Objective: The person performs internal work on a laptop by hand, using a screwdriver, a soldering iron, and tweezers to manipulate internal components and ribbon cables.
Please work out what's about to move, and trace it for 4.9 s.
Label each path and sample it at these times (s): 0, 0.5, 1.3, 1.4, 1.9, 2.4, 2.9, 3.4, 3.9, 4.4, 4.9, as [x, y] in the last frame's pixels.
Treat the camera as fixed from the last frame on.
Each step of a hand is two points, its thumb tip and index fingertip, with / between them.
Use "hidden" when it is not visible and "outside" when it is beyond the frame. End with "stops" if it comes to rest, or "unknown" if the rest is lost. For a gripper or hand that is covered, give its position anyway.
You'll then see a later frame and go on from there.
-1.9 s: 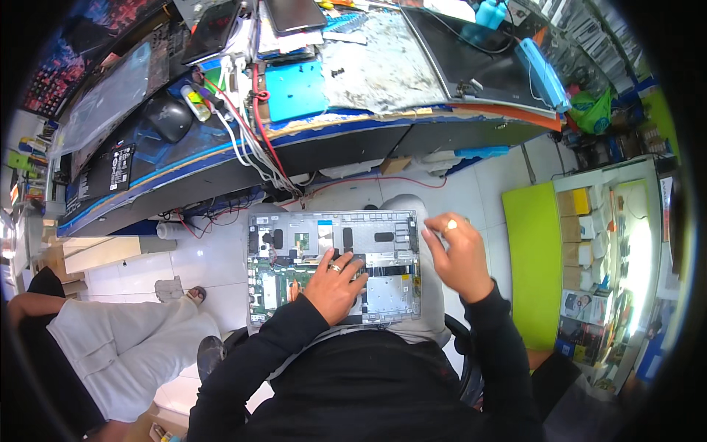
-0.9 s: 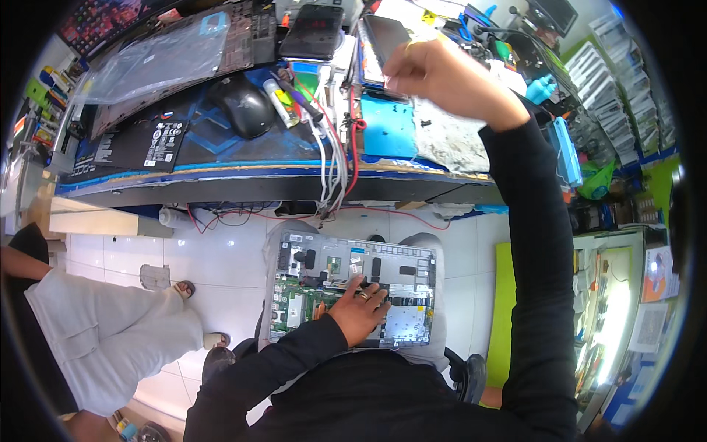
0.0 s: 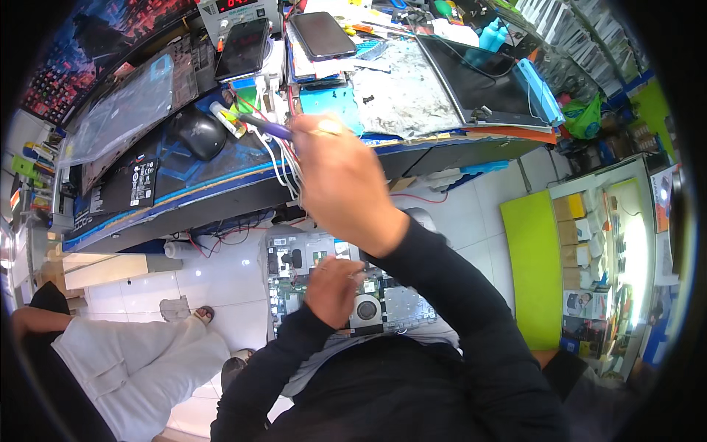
purple and black screwdriver: [276, 130] [377, 244] [375, 83] [358, 79] [398, 115] [442, 282] [479, 305] [472, 317] [472, 305] [455, 302] [452, 303]
left hand: [353, 282]/[354, 268] [333, 258]/[325, 242] [340, 266]/[329, 241] [344, 271]/[337, 250] [336, 265]/[330, 257] [397, 305]/[393, 298] [416, 314]/[412, 314] [427, 319]/[428, 318] [424, 327]/[425, 302] [421, 324]/[422, 294] [420, 320]/[428, 284]
right hand: [303, 149]/[300, 140] [408, 230]/[400, 237] [384, 75]/[394, 60] [361, 70]/[371, 58] [411, 98]/[420, 80] [457, 269]/[457, 250] [467, 310]/[484, 289] [468, 321]/[488, 301] [460, 307]/[478, 290] [445, 305]/[457, 288] [444, 307]/[456, 286]

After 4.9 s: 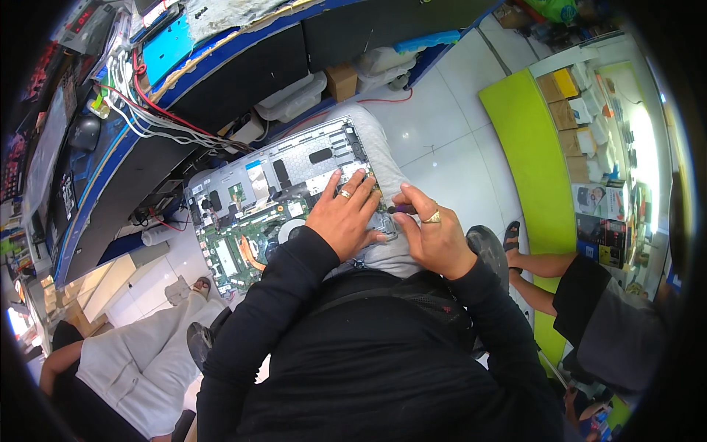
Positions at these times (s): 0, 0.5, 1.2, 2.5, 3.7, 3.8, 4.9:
purple and black screwdriver: [401, 209] [397, 210] [397, 205] [396, 206] [431, 184] [430, 184] [394, 199]
left hand: [381, 237]/[379, 190] [380, 235]/[381, 190] [380, 236]/[379, 191] [378, 230]/[379, 190] [371, 218]/[367, 174] [371, 218]/[367, 175] [262, 162]/[253, 160]
right hand: [398, 216]/[402, 185] [395, 217]/[393, 182] [396, 210]/[394, 173] [396, 211]/[393, 176] [427, 185]/[447, 149] [427, 185]/[447, 149] [387, 209]/[393, 201]

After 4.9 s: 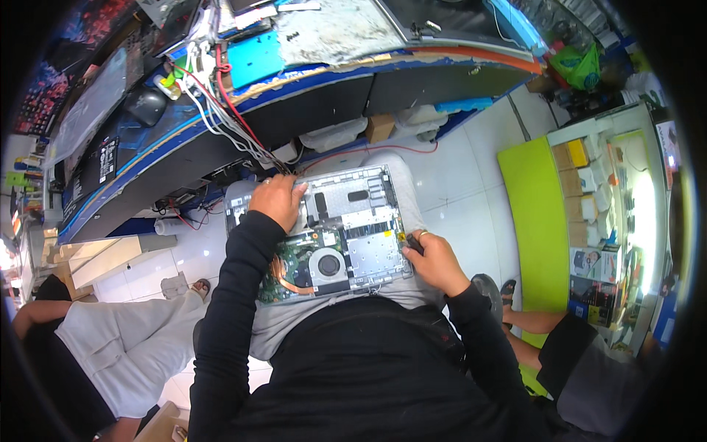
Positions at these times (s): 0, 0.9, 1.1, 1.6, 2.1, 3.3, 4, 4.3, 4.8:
purple and black screwdriver: [413, 242] [415, 231] [420, 232] [420, 225] [430, 233] stops
left hand: [303, 186]/[293, 182] [266, 206]/[270, 200] [269, 203]/[275, 198] [268, 201]/[272, 196] [275, 201]/[284, 194] [248, 196]/[253, 190] [261, 230]/[234, 204] [252, 222]/[235, 201] [256, 234]/[238, 209]
right hand: [406, 250]/[411, 243] [409, 238]/[415, 232] [410, 240]/[414, 232] [411, 236]/[414, 227] [418, 240]/[423, 234] [414, 240]/[415, 233] stops

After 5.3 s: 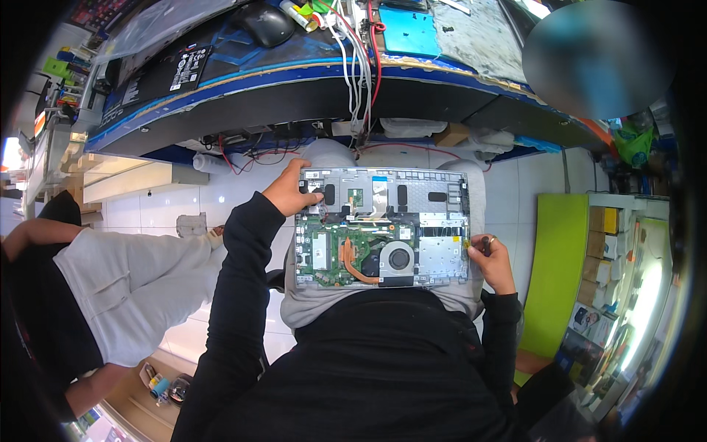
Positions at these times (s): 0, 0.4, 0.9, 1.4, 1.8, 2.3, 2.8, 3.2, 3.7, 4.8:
purple and black screwdriver: [483, 245] [480, 249] [461, 237] [462, 236] [471, 248] [479, 246] [477, 247] [480, 248] stops
left hand: [319, 198]/[308, 165] [319, 193]/[308, 158] [287, 183]/[288, 156] [299, 187]/[289, 183] [325, 197]/[314, 191] [324, 196]/[313, 187] [318, 198]/[307, 188] [323, 196]/[312, 186] [317, 190]/[311, 186] [320, 196]/[305, 186]
right hand: [469, 250]/[471, 242] [467, 253]/[470, 245] [450, 243]/[456, 232] [451, 242]/[456, 232] [460, 251]/[465, 244] [466, 250]/[469, 244] stops

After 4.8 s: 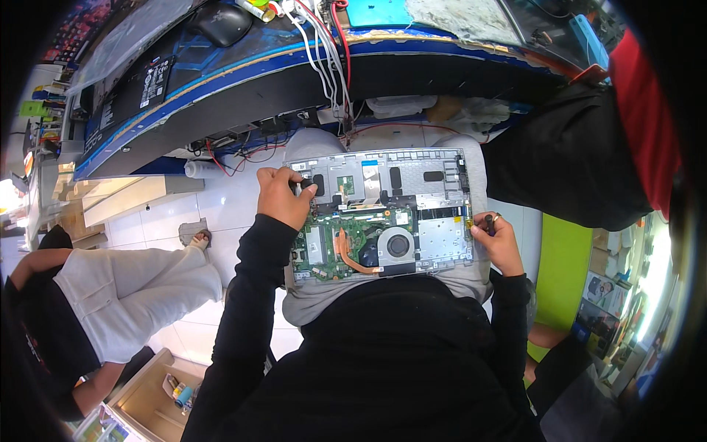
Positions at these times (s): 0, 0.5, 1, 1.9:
left hand: [311, 190]/[295, 182] [304, 191]/[296, 181] [301, 182]/[280, 178] [316, 188]/[293, 169]

